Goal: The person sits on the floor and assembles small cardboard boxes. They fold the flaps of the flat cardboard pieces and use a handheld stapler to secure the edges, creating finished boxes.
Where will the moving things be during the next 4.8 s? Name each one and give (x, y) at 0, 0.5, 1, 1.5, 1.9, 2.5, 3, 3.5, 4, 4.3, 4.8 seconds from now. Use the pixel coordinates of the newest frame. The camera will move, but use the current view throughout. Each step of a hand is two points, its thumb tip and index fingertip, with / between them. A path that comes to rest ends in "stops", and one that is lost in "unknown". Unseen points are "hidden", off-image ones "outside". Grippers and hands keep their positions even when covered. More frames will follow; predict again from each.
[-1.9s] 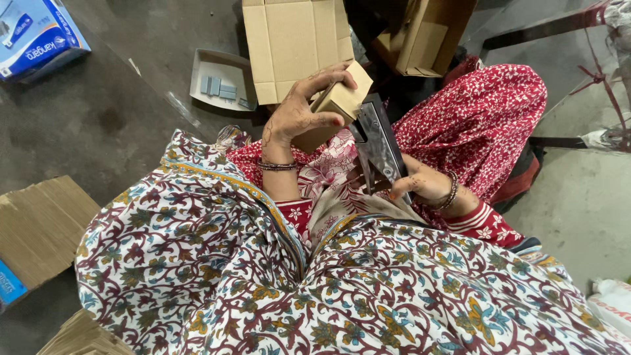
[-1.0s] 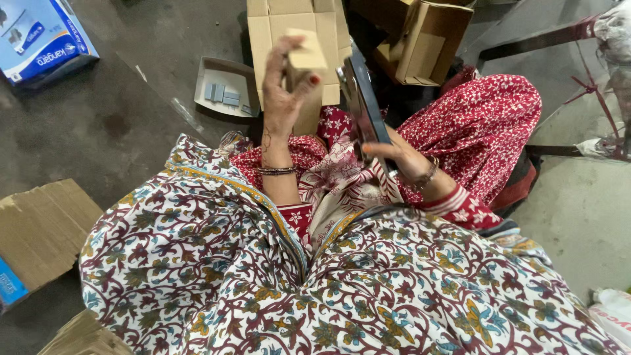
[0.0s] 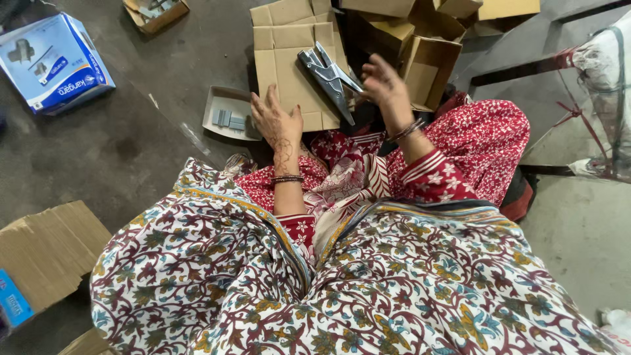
metal plier stapler: (329, 79) (329, 72) (360, 62) (344, 62) (322, 62) (322, 62) (322, 62) (325, 73) (383, 119) (382, 159) (387, 146)
small brown cardboard box: (296, 79) (306, 76) (293, 65) (329, 69) (358, 128) (356, 148) (348, 152) (302, 135) (311, 137) (356, 137) (346, 130)
left hand: (300, 105)/(269, 78) (309, 99)/(278, 64) (290, 86)/(273, 72) (304, 106)/(298, 77) (298, 97)/(286, 69) (321, 100)/(316, 80) (316, 109)/(342, 90) (247, 106)/(277, 75) (287, 135)/(305, 98) (306, 143)/(321, 108) (339, 151)/(338, 113)
right hand: (363, 76)/(378, 46) (334, 114)/(344, 61) (343, 96)/(373, 50) (403, 42)/(378, 28) (378, 85)/(383, 44) (342, 114)/(346, 91) (345, 93)/(345, 89) (325, 108)/(345, 65) (411, 156)/(363, 135) (401, 196)/(363, 172) (402, 184)/(366, 169)

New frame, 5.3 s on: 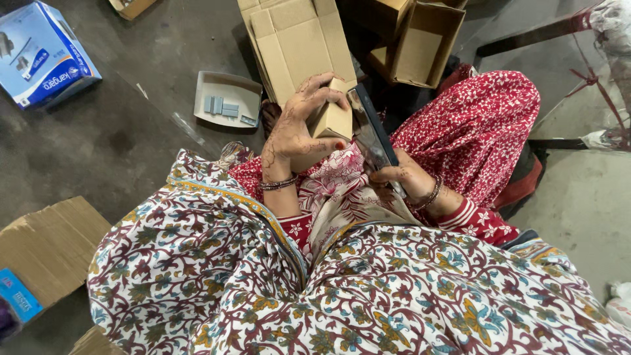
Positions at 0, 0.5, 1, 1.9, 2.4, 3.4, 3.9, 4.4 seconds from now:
metal plier stapler: (373, 133) (373, 161) (362, 137) (311, 43) stops
small brown cardboard box: (327, 123) (326, 126) (314, 102) (353, 53) (363, 116) (367, 95) (356, 111) (361, 122)
left hand: (348, 148)/(343, 104) (344, 145)/(342, 104) (334, 119)/(319, 71) (328, 129)/(273, 41) (350, 119)/(344, 64) (343, 100)/(347, 70) (348, 107)/(335, 73) (332, 90)/(354, 64)
right hand: (374, 175)/(368, 170) (391, 194)/(364, 178) (365, 169)/(346, 146) (413, 34)/(397, 33) (384, 93)/(370, 88) (370, 87)/(387, 51) (351, 113)/(370, 92) (368, 80)/(381, 75)

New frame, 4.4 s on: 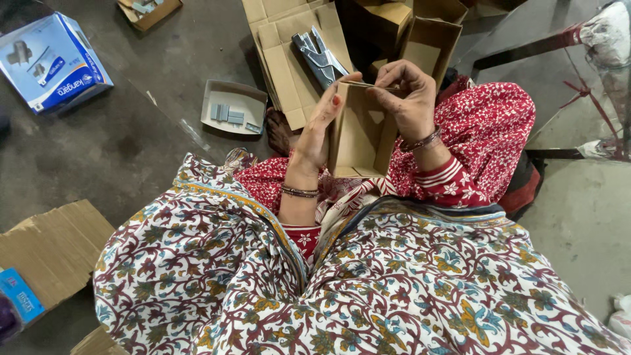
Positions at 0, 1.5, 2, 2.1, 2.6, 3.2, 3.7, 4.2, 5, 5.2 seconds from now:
metal plier stapler: (320, 57) (390, 148) (386, 141) (380, 142) (375, 167) (364, 142) (322, 64) (331, 77) (324, 66) (331, 63)
small brown cardboard box: (363, 130) (342, 121) (339, 126) (337, 125) (340, 127) (319, 108) (290, 90) (398, 8) (488, 8) (488, 8)
left hand: (335, 99)/(356, 75) (305, 141)/(324, 104) (326, 148)/(339, 114) (330, 150)/(342, 116) (338, 148)/(345, 116) (330, 109)/(320, 77) (236, 90)/(251, 60) (306, 88)/(281, 63) (316, 85)/(276, 56) (304, 82)/(298, 69)
right hand: (369, 90)/(382, 85) (407, 191)/(369, 169) (399, 189)/(368, 157) (390, 182)/(369, 165) (388, 207)/(360, 180) (363, 181)/(350, 144) (334, 82)/(337, 64) (397, 41)/(396, 22) (328, 104)/(342, 48) (328, 94)/(345, 43)

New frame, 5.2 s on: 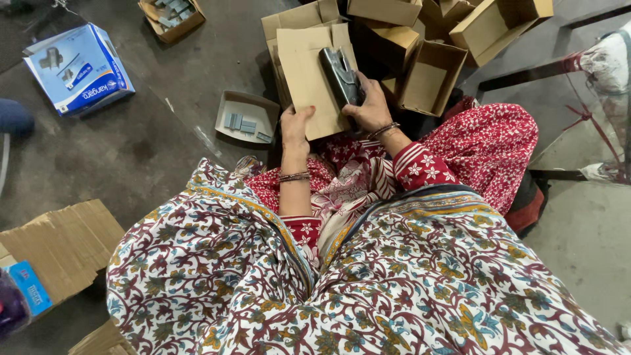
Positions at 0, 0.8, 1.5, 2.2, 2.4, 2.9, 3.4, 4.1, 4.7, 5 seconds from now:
metal plier stapler: (341, 79) (337, 76) (331, 73) (331, 73) (334, 82) (366, 113) (382, 154) (375, 157) (374, 181) (372, 168)
small brown cardboard box: (313, 81) (364, 96) (356, 145) (334, 138) (311, 131) (311, 127) (334, 132) (335, 137) (334, 142) (333, 129)
left hand: (314, 96)/(309, 83) (325, 119)/(320, 90) (323, 102)/(323, 82) (285, 109)/(318, 90) (257, 109)/(288, 81) (291, 135)/(303, 99) (326, 148)/(332, 117) (346, 164)/(347, 128) (348, 168)/(353, 134) (347, 152)/(348, 112)
right hand: (337, 108)/(355, 61) (401, 65)/(405, 39) (340, 114)/(351, 84) (354, 80)/(341, 68) (335, 109)/(352, 70) (387, 116)/(356, 118) (400, 193)/(365, 175) (370, 198)/(366, 193) (376, 222)/(367, 202) (375, 204)/(357, 188)

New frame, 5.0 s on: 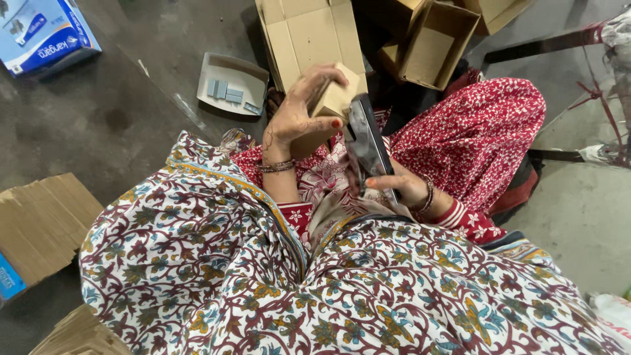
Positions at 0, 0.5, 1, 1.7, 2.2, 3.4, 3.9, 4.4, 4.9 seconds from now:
metal plier stapler: (369, 146) (347, 95) (322, 38) (322, 38) (322, 38) (322, 38) (333, 60) (389, 131) (391, 121)
small brown cardboard box: (330, 104) (298, 50) (377, 48) (373, 119) (355, 97) (337, 100) (305, 93) (323, 103) (330, 106)
left hand: (342, 126)/(343, 82) (294, 99)/(218, 42) (339, 121)/(296, 34) (349, 107)/(376, 82) (326, 91)/(340, 62) (290, 66)/(326, 57) (258, 72)/(282, 48) (312, 114)/(324, 78) (337, 128)/(342, 89)
right hand: (368, 182)/(350, 164) (337, 58)/(341, 27) (436, 24)/(412, 16) (395, 88)/(374, 80) (405, 75)/(379, 64) (366, 33)/(354, 23) (336, 73)/(343, 68) (407, 176)/(366, 151) (407, 159)/(369, 141)

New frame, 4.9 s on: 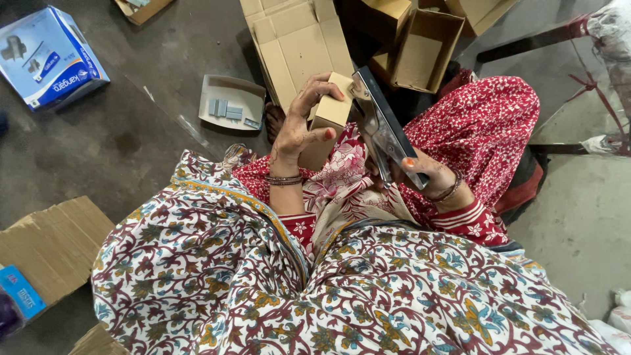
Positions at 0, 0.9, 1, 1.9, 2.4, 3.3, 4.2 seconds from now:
metal plier stapler: (385, 126) (373, 155) (375, 163) (328, 69) (310, 49) (320, 63) hidden
small brown cardboard box: (327, 116) (331, 123) (330, 125) (297, 100) (341, 98) outside outside
left hand: (335, 137)/(338, 99) (343, 143)/(343, 107) (339, 146)/(345, 112) (290, 119)/(273, 51) (285, 75)/(294, 45) (316, 90)/(302, 73) (291, 84)/(285, 66)
right hand: (407, 162)/(369, 147) (388, 203)/(355, 171) (391, 206)/(359, 179) (337, 109)/(346, 57) (358, 92)/(349, 76) (319, 97)/(334, 41) (382, 24)/(357, 22)

